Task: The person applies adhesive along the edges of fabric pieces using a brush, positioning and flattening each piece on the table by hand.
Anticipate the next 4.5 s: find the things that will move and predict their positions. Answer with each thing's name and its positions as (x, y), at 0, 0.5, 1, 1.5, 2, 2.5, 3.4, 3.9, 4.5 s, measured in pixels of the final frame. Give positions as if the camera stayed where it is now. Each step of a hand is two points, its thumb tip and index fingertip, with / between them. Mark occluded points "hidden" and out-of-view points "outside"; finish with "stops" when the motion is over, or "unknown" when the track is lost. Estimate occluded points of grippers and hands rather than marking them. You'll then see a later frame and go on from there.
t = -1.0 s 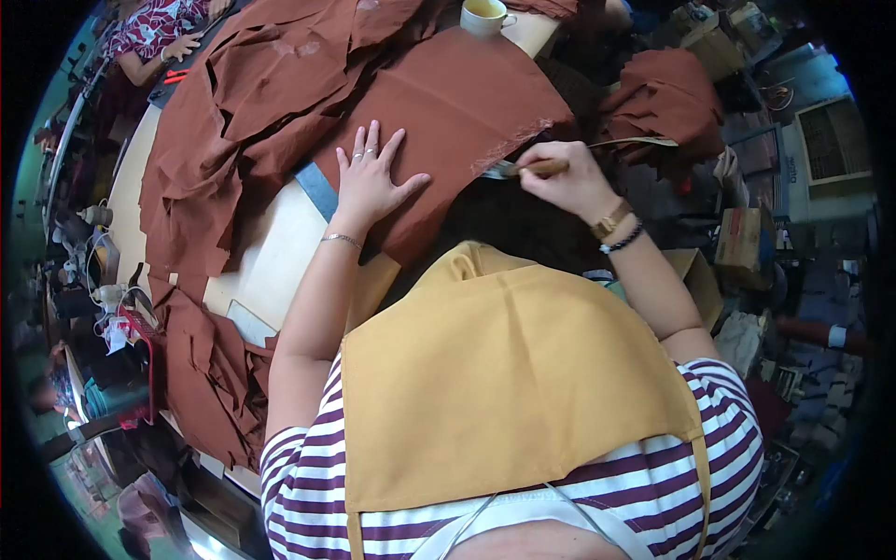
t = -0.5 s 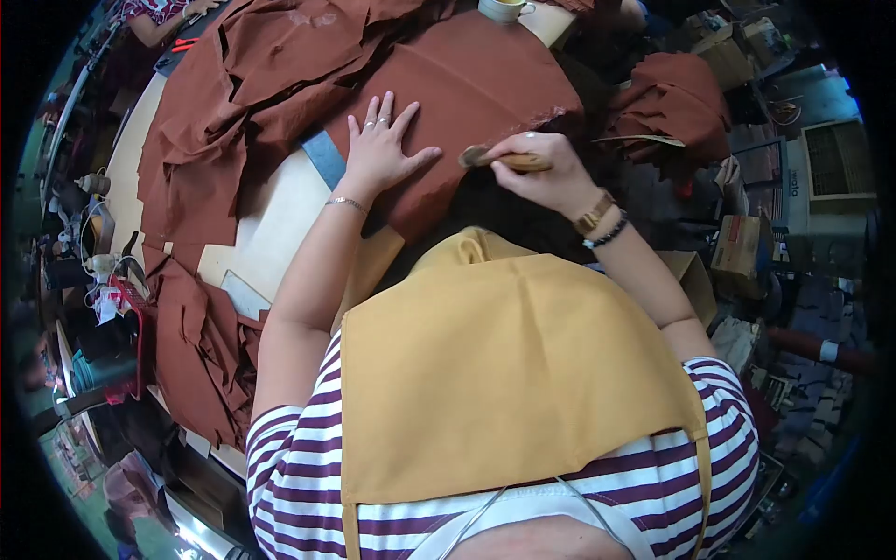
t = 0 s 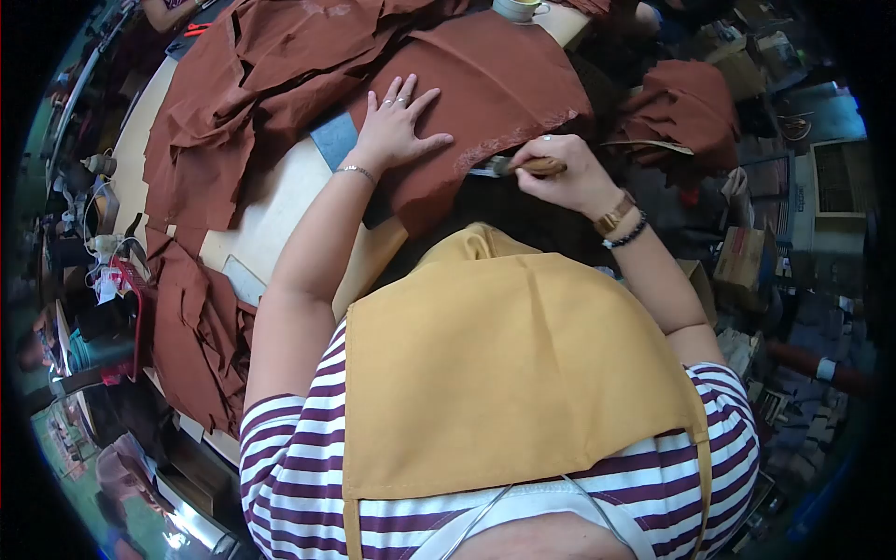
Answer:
wooden-handled glue brush: (521, 167) (511, 167) (559, 149) (690, 139) (702, 143) (654, 106) (612, 72) (613, 80) (594, 82)
rust-brown fabric piece: (473, 101) (481, 104) (490, 86) (540, 34) outside outside stops
rust-brown fabric piece: hidden hidden hidden hidden hidden hidden (183, 348) (231, 236) (252, 232)
left hand: (448, 142)/(432, 89) (452, 131)/(449, 80) (435, 97)/(392, 55) outside outside (380, 33)/(336, 18) (190, 345)/(190, 359) (367, 160)/(355, 149) (228, 318)/(201, 316)
right hand: (522, 172)/(519, 162) (510, 176)/(505, 163) (568, 154)/(566, 142) (693, 142)/(690, 134) (705, 144)/(702, 138) (661, 109)/(657, 101) (614, 73)/(603, 59) (614, 81)/(604, 69) (597, 82)/(585, 69)

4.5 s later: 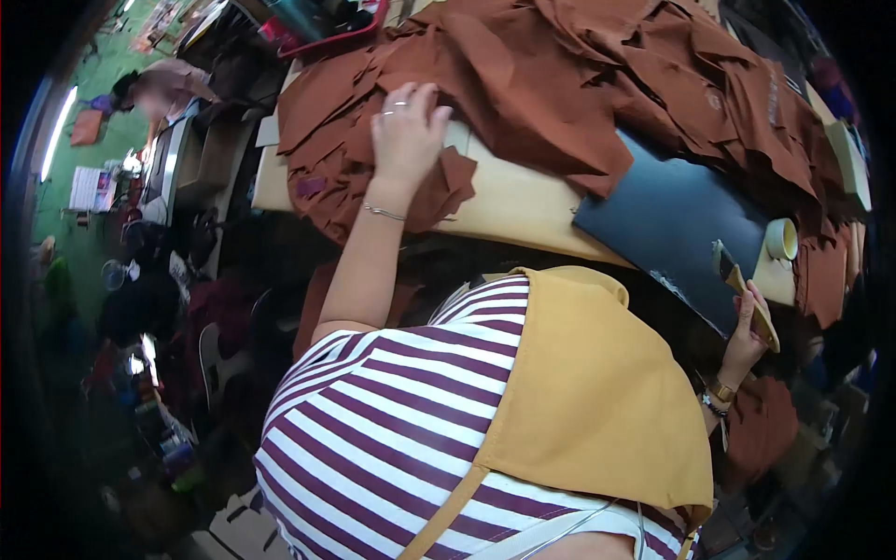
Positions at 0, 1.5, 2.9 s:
wooden-handled glue brush: (745, 294) (752, 316) (784, 347)
rust-brown fabric piece: (525, 105) (545, 118) (746, 143)
left hand: (445, 112)/(429, 87) (551, 81)/(546, 67) (794, 75)/(767, 10)
right hand: (746, 295)/(749, 283) (747, 309)/(746, 301) (761, 312)/(778, 333)

